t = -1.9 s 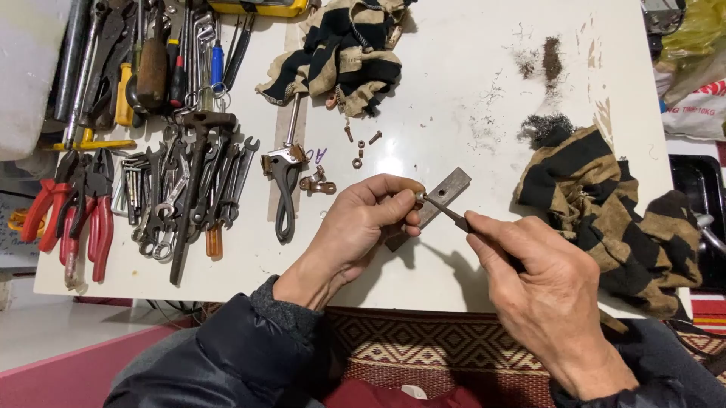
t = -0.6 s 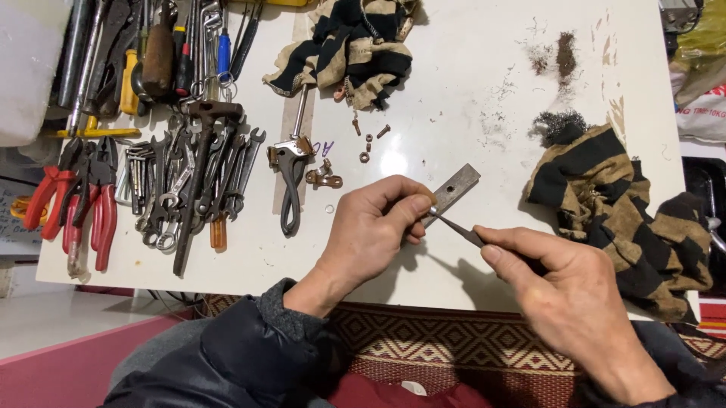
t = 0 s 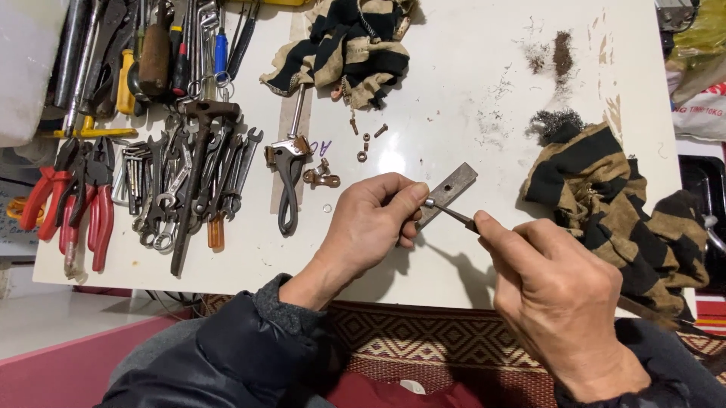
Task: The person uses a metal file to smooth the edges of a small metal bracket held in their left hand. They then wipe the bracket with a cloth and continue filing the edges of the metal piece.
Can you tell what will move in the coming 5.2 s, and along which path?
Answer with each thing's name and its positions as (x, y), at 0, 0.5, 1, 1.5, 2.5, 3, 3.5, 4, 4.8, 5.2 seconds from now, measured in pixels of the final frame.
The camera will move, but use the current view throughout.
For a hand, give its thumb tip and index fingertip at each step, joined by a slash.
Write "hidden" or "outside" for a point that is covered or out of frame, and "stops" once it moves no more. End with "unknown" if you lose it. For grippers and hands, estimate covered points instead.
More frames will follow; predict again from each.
metal file: (467, 222) (465, 227) (468, 226) (467, 226) (462, 235) (463, 236) (480, 225) (473, 230) stops
small metal bracket piece: (428, 203) (425, 208) (421, 198) (429, 206) (422, 211) (423, 209) (415, 188) (425, 197) (439, 204) (420, 205)
left hand: (425, 188)/(427, 206) (423, 190)/(417, 217) (426, 205)/(434, 191) (426, 199)/(427, 210) (424, 192)/(419, 219) (428, 185)/(400, 224) (411, 173)/(411, 198) (419, 188)/(416, 201) (438, 198)/(442, 199) (420, 186)/(421, 202)
right hand: (497, 237)/(480, 215) (495, 247)/(480, 221) (482, 244)/(476, 221) (499, 246)/(481, 222) (477, 256)/(469, 230) (478, 255)/(471, 231) (496, 245)/(493, 218) (490, 248)/(476, 229) stops

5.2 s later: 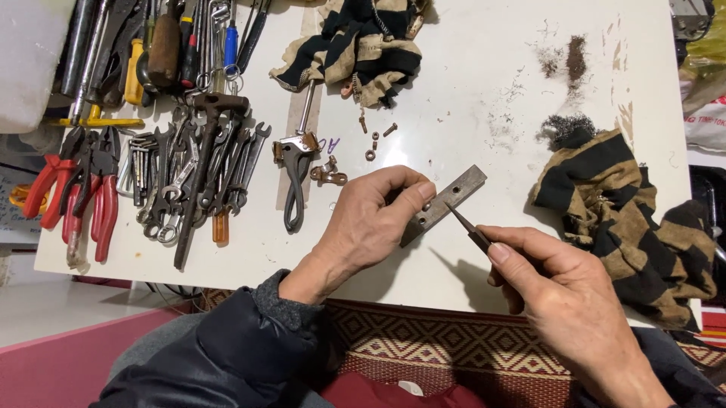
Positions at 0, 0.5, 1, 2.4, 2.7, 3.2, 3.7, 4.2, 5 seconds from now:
metal file: (479, 238) (481, 236) (481, 236) (478, 242) (472, 240) (475, 238) (477, 231) (474, 235) (512, 214)
small metal bracket piece: (427, 205) (436, 203) (441, 204) (445, 205) (442, 200) (441, 201) (437, 206) (432, 192) (419, 183)
left hand: (428, 186)/(428, 202) (432, 188)/(441, 194) (435, 201)/(446, 196) (438, 197)/(449, 199) (435, 195)/(442, 191) (434, 194)/(445, 197) (434, 186)/(440, 213) (428, 173)/(440, 205) (418, 177)/(414, 181)
right hand: (494, 252)/(478, 234) (494, 252)/(481, 235) (496, 253)/(485, 235) (493, 253)/(474, 240) (486, 250)/(466, 241) (489, 249)/(470, 240) (494, 255)/(487, 227) (488, 249)/(468, 236) (519, 245)/(520, 212)

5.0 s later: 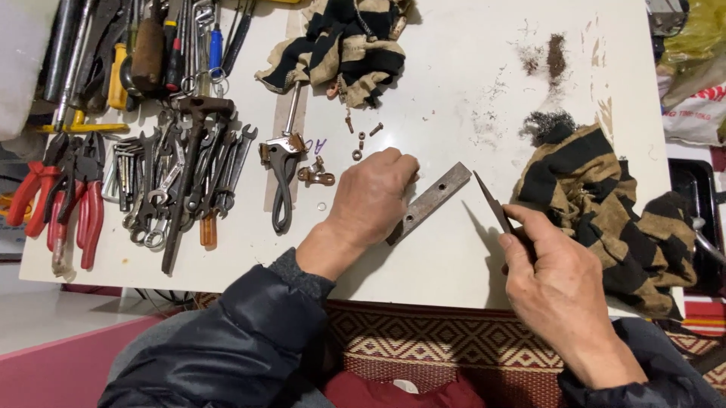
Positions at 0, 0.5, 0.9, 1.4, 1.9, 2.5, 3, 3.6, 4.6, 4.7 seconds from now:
metal file: (498, 212) (486, 208) (470, 212) (458, 221) (457, 221) (461, 224) (462, 228) (465, 232) (482, 224) (485, 225)
small metal bracket piece: (405, 183) (399, 178) (397, 178) (402, 183) (414, 192) (422, 199) (425, 205) (421, 211) hidden hidden
left hand: (406, 177)/(402, 181) (393, 175)/(399, 173) (391, 169)/(397, 181) (398, 169)/(403, 185) (410, 178)/(408, 194) (418, 195)/(426, 196) (418, 203)/(427, 198) (415, 200)/(416, 215) (393, 171)/(390, 179) (380, 171)/(379, 186)
right hand: (505, 242)/(506, 209) (492, 235)/(491, 202) (480, 240)/(478, 206) (470, 237)/(465, 218) (470, 243)/(466, 219) (473, 242)/(474, 222) (477, 245)/(469, 233) (482, 247)/(472, 230) (491, 243)/(495, 220) (496, 244)/(499, 223)

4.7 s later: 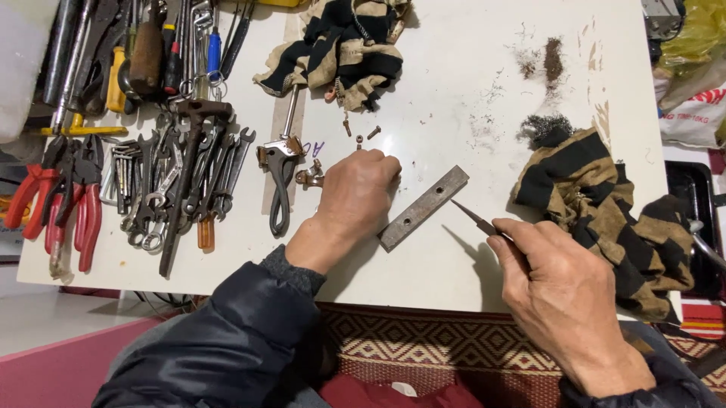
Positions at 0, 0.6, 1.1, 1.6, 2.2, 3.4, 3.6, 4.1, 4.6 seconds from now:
metal file: (484, 227) (482, 226) (482, 223) (577, 215) (577, 228) (577, 253) (576, 255) (567, 257) (563, 252)
small metal bracket piece: hidden (405, 175) (415, 197) (457, 201) (532, 216) (531, 232) (531, 236) (524, 202) hidden
black and tan striped cloth: (566, 176) (566, 176) (566, 176) (566, 176) (566, 176) (555, 216) (563, 218) (541, 227) (531, 240)
left hand: (379, 173)/(378, 188) (398, 176)/(407, 175) (408, 192)/(419, 197) (449, 192)/(452, 199) (532, 202)/(516, 191) (515, 242)/(549, 234) (519, 228)/(517, 220) (518, 202)/(530, 206) (529, 213)/(504, 246)
right hand: (495, 246)/(498, 224) (491, 245)/(494, 222) (486, 250)/(491, 217) (587, 228)/(597, 210) (586, 241)/(593, 241) (589, 272)/(571, 255) (590, 275)/(574, 257) (582, 277)/(567, 258) (582, 273)/(575, 256)

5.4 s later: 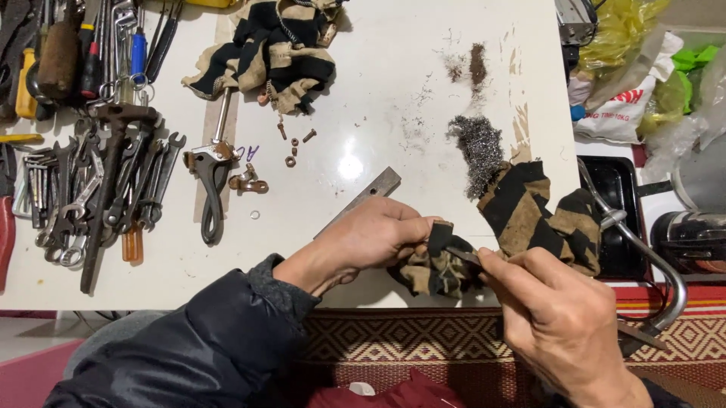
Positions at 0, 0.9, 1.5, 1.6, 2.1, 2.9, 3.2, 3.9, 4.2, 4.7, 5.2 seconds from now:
metal file: (471, 258) (492, 260) (485, 264) (480, 265) (472, 254) (473, 253) (465, 245) (486, 252) (484, 251) stops
small metal bracket piece: hidden (431, 216) (429, 219) (421, 219) hidden hidden hidden (428, 210) (429, 210) (431, 222) (434, 231)
black and tan striped cloth: (439, 263) (451, 232) (449, 231) (446, 234) (444, 255) (445, 238) (443, 236) (451, 223) (450, 227) (446, 236) (447, 237)
left hand: (444, 220)/(421, 252) (425, 203)/(446, 217) (445, 231)/(449, 223) (440, 232)/(443, 227) (444, 230)/(443, 242) (438, 224)/(443, 222) (435, 223)/(437, 222) (422, 196)/(441, 212) (424, 200)/(440, 212) (430, 207)/(433, 226) (434, 212)/(442, 235)

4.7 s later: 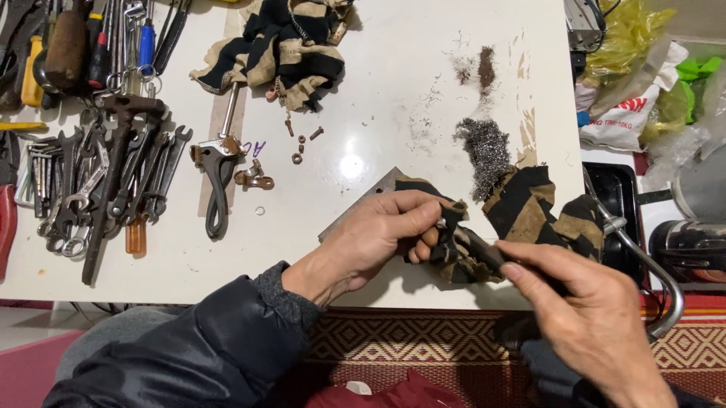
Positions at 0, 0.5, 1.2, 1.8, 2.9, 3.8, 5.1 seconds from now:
metal file: (488, 253) (486, 255) (482, 258) (486, 256) (470, 247) (468, 252) (472, 248)
right hand: (507, 273)/(498, 251) (504, 275)/(494, 252) (498, 279)/(485, 252) (503, 276)/(493, 252) (493, 271)/(481, 247) (489, 276)/(480, 254) (493, 275)/(484, 247)

